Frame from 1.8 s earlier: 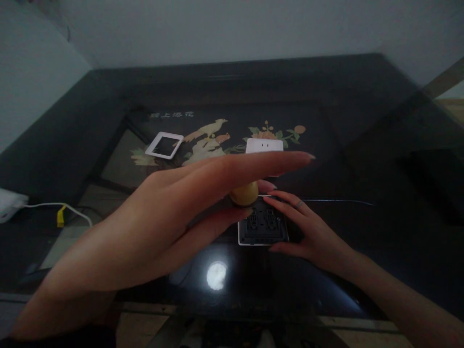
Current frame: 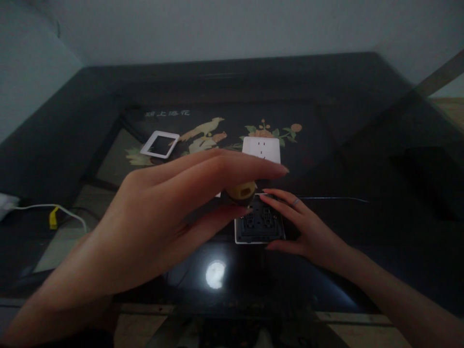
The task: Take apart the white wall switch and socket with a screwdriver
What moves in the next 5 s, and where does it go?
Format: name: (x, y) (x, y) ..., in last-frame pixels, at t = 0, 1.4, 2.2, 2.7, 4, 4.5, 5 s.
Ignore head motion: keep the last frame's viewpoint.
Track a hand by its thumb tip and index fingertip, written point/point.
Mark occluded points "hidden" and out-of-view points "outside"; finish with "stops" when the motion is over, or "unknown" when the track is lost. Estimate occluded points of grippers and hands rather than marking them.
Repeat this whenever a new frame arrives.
yellow and black screwdriver: (241, 192) (241, 197) (239, 196) (240, 201) (240, 195) (239, 200) (230, 201)
left hand: (245, 203)/(275, 176) (247, 202)/(269, 177) (244, 211)/(268, 196) (255, 212)/(273, 185) (247, 206)/(281, 179) (251, 212)/(270, 184) (251, 213)/(259, 192)

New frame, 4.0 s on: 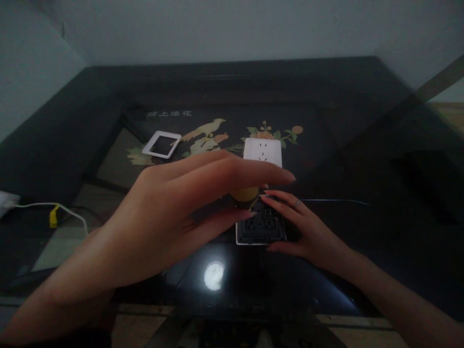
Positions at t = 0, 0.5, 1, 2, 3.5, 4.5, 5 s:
yellow and black screwdriver: (244, 195) (241, 200) (233, 201) (238, 199) (237, 189) (230, 198) (174, 127)
left hand: (251, 206)/(284, 180) (254, 212)/(273, 185) (254, 213)/(263, 192) (262, 213)/(266, 189) (256, 212)/(275, 158) (243, 213)/(272, 172) (182, 136)/(150, 113)

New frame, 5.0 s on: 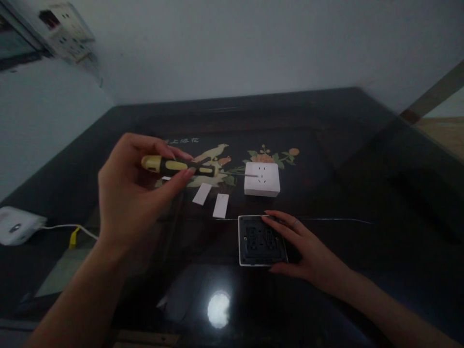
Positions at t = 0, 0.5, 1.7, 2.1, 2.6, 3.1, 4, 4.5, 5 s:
yellow and black screwdriver: (190, 169) (183, 187) (185, 191) stops
dark grey switch module: (262, 241) (262, 241) (259, 241) (259, 241) (258, 235) (251, 234) (248, 233) (251, 237) (260, 255)
small metal screw: (245, 239) (245, 239) hidden hidden (240, 232) (231, 233) (230, 230) (239, 233) (255, 255)
left hand: (194, 172)/(173, 158) (185, 188)/(180, 187) (250, 262)/(251, 216) (252, 262)/(250, 213) (246, 264)/(231, 189) (253, 241)/(253, 229) (254, 245)/(256, 233) (260, 266)/(264, 232) (274, 297)/(279, 247)
right hand: (271, 264)/(261, 219) (268, 257)/(262, 215) (265, 256)/(251, 219) (265, 260)/(250, 218) (264, 258)/(256, 213) (252, 259)/(243, 214) (276, 237)/(263, 239) (283, 221)/(271, 219) (257, 252)/(259, 246)

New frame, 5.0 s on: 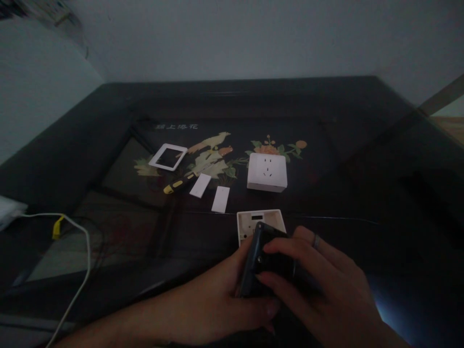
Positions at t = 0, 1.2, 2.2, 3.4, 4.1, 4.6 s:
dark grey switch module: (267, 261) (255, 261) (211, 207) (145, 177) (174, 184) (239, 214)
white switch rocker: (220, 199) (220, 199) (220, 199) (220, 199) (217, 198) (271, 213)
small metal screw: (260, 259) (258, 269) hidden hidden hidden hidden
left hand: (282, 311)/(287, 250) (270, 296)/(278, 229) (204, 206)/(208, 180) (141, 172)/(143, 165) (170, 182)/(174, 173) (237, 241)/(240, 197)
right hand: (266, 260)/(266, 251) (266, 276)/(260, 272) (292, 215)/(297, 242) unknown

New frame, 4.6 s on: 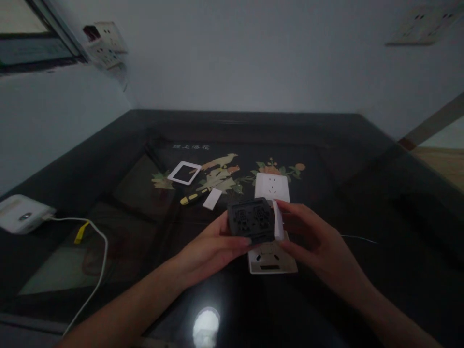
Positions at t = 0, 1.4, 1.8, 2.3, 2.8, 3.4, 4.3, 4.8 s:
dark grey switch module: (252, 221) (248, 253) (248, 259) (248, 261) (250, 262) (255, 271) (259, 292) (259, 283)
white switch rocker: (278, 220) (272, 250) (265, 256) (263, 256) (264, 257) (272, 266) (279, 283) (279, 281)
left hand: (251, 242)/(251, 208) (263, 301)/(250, 207) (267, 310)/(253, 210) (264, 317)/(252, 213) (265, 322)/(256, 214) (270, 345)/(263, 229) outside/(281, 258) outside/(270, 244)
right hand: (277, 240)/(274, 205) (269, 279)/(270, 226) (264, 281)/(263, 229) (265, 281)/(263, 231) (265, 280)/(265, 233) (270, 279)/(272, 224) (272, 309)/(264, 264) (274, 302)/(258, 244)

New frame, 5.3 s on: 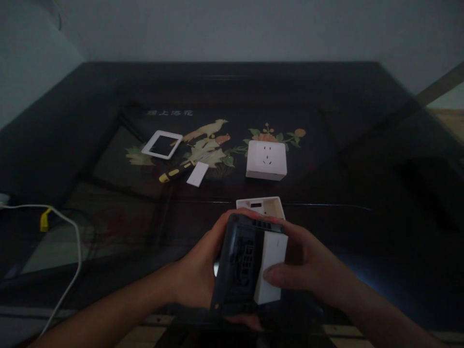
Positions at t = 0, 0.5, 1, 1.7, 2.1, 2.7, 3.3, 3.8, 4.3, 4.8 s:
dark grey switch module: (246, 265) (249, 275) (249, 270) (266, 233) (265, 232) (265, 225) (266, 222) (266, 220) (264, 215) (264, 217)
white switch rocker: (271, 267) (271, 273) (270, 267) (284, 236) (281, 235) (276, 233) (277, 229) (275, 229) (269, 234) (267, 236)
white switch rocker: (197, 174) (197, 174) (197, 174) (198, 173) (204, 177) (211, 188) (224, 201) (237, 224) (247, 229) (244, 226)
left hand: outside/(256, 218) outside/(263, 230) outside/(263, 224) (196, 176)/(195, 164) (203, 182)/(203, 168) (213, 190)/(213, 187) (229, 204)/(227, 181) (239, 223)/(236, 199) (244, 232)/(241, 215) (241, 227)/(240, 210)
right hand: (266, 285)/(243, 222) (268, 290)/(246, 232) (270, 286)/(247, 227) (275, 226)/(267, 207) (271, 231)/(267, 207) (266, 233)/(265, 206) (267, 231)/(269, 201) (267, 230)/(268, 203) (260, 237)/(259, 208) (259, 239)/(256, 212)

